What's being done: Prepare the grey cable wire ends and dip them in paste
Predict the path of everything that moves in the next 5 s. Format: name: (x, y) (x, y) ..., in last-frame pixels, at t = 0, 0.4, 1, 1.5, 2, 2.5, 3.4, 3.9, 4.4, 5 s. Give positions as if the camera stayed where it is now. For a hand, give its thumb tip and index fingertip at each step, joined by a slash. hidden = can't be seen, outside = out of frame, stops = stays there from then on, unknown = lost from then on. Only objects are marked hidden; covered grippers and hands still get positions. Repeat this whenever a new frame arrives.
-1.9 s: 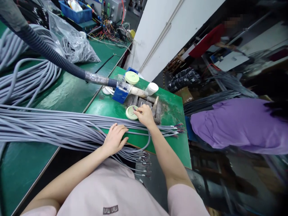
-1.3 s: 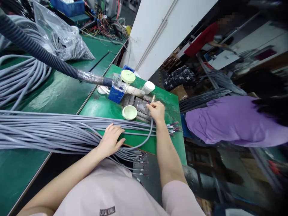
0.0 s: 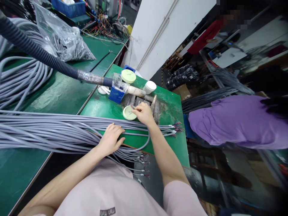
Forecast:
grey cable with stripped wire ends: (149, 137) (151, 133) (151, 128) (153, 131) (143, 154) (138, 152) (134, 161) (134, 139) (134, 140) (172, 134)
left hand: (124, 138)/(126, 132) (124, 138)/(126, 133) (124, 137)/(126, 132) (125, 137)/(126, 132) (132, 131)/(130, 129) (131, 137)/(139, 135) (135, 146)/(135, 145) (130, 143)/(133, 137) (129, 126)/(134, 125) (127, 149)/(131, 145)
right hand: (132, 110)/(134, 114) (139, 106)/(140, 110) (146, 105)/(147, 108) (148, 107)/(150, 113) (131, 130)/(134, 137) (132, 139)/(133, 122) (160, 128)/(154, 131) unknown

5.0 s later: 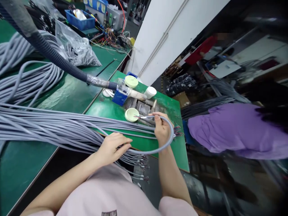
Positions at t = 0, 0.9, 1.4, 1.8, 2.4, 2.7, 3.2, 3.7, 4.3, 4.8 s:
grey cable with stripped wire ends: (172, 133) (152, 127) (163, 123) (160, 119) (156, 117) (170, 120) (145, 159) (139, 160) stops
left hand: (130, 145)/(134, 142) (127, 145)/(130, 144) (127, 142)/(130, 140) (130, 137)/(133, 133) (131, 132)/(133, 128) (134, 134)/(137, 133) (141, 136)/(140, 147) (140, 146)/(135, 151) (138, 143)/(134, 150) (138, 142)/(134, 151)
right hand: (156, 116)/(152, 115) (138, 110)/(136, 110) (151, 106)/(149, 106) (156, 103)/(153, 103) (153, 102)/(151, 103) (160, 106)/(157, 105) (148, 159)/(140, 154) (136, 158)/(138, 169) (136, 158)/(138, 169) (137, 158)/(136, 168)

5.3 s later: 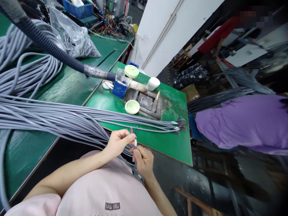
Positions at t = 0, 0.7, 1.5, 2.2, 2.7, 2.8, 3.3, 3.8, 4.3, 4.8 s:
grey cable with stripped wire ends: (135, 151) (136, 160) (139, 160) (140, 159) (141, 158) (141, 159) (140, 158) (139, 156) (138, 156) (142, 153)
left hand: (137, 134)/(131, 143) (138, 136)/(131, 143) (141, 137)/(137, 139) (141, 137)/(137, 140) (141, 136)/(138, 138) (141, 135)/(137, 137) (138, 134)/(134, 135) (137, 132)/(133, 134) (134, 131)/(132, 133) (136, 139)/(137, 137)
right hand: (135, 149)/(129, 154) (136, 149)/(130, 156) (141, 144)/(139, 135) (140, 144)/(141, 141) (141, 139)/(141, 139) (141, 138)/(141, 138) (137, 135)/(137, 136) (136, 133)/(136, 134) (136, 132)/(136, 134) (138, 127)/(138, 130)

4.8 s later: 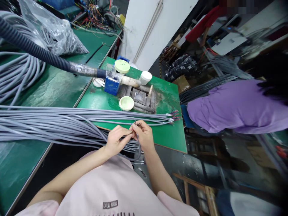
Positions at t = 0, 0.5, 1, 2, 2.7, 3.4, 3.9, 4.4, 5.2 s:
grey cable with stripped wire ends: (140, 149) (150, 125) (148, 123) (152, 117) (152, 122) hidden hidden hidden hidden
grey cable with stripped wire ends: hidden hidden hidden hidden hidden (141, 144) (134, 145) (135, 143) (135, 140)
left hand: (132, 136)/(134, 134) (127, 133)/(127, 125) (126, 134)/(127, 126) (127, 131)/(127, 127) (135, 124)/(134, 123) (138, 139)/(137, 138) (130, 132)/(128, 132) (132, 131)/(129, 131) (133, 127)/(130, 129)
right hand: (133, 124)/(133, 127) (131, 104)/(132, 106) (128, 104)/(129, 106) (142, 99)/(145, 99) (163, 157)/(162, 157) (142, 147)/(136, 145) (132, 149)/(128, 146) (132, 143)/(127, 135) (131, 139)/(128, 131)

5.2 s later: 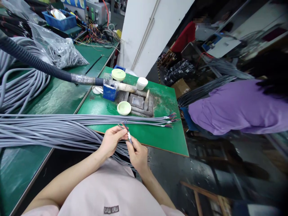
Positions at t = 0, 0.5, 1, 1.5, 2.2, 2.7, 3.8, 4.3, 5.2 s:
grey cable with stripped wire ends: (131, 143) (132, 143) (132, 139) (141, 127) (143, 131) (147, 125) (147, 124) (148, 128) (133, 144)
left hand: (128, 130)/(126, 132) (128, 128)/(127, 130) (127, 132)/(127, 132) (125, 132)/(124, 121) (115, 128)/(117, 125) (116, 127)/(117, 125) (116, 127)/(117, 125) (118, 128)/(117, 125) (131, 132)/(132, 134)
right hand: (128, 142)/(125, 135) (129, 143)/(125, 137) (131, 139)/(126, 128) (135, 124)/(131, 119) (128, 109)/(125, 108) (142, 101)/(140, 99) (140, 103)/(138, 100) (144, 103)/(141, 100) (130, 144)/(133, 127)

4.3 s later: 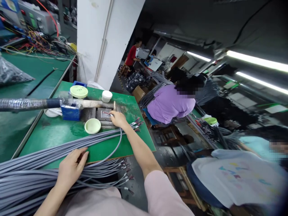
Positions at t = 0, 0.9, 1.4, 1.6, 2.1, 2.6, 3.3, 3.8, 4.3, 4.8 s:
grey cable with stripped wire ends: (120, 140) (109, 167) (108, 185) (104, 184) (101, 194) (100, 184) (124, 142) (113, 136) (112, 136) (119, 122)
left hand: (88, 153)/(87, 150) (103, 155)/(105, 155) (108, 168)/(112, 168) (103, 165)/(107, 161) (107, 173)/(108, 170) (100, 164)/(102, 161) (82, 161)/(85, 156) (72, 157)/(76, 154) stops
right hand: (112, 117)/(108, 114) (104, 168)/(105, 148) (104, 155)/(105, 157) (106, 157)/(107, 159) (110, 154)/(107, 155) (109, 149)/(107, 148) (112, 130)/(107, 127) (98, 123)/(94, 123) (97, 123)/(93, 123) (110, 108)/(108, 108)

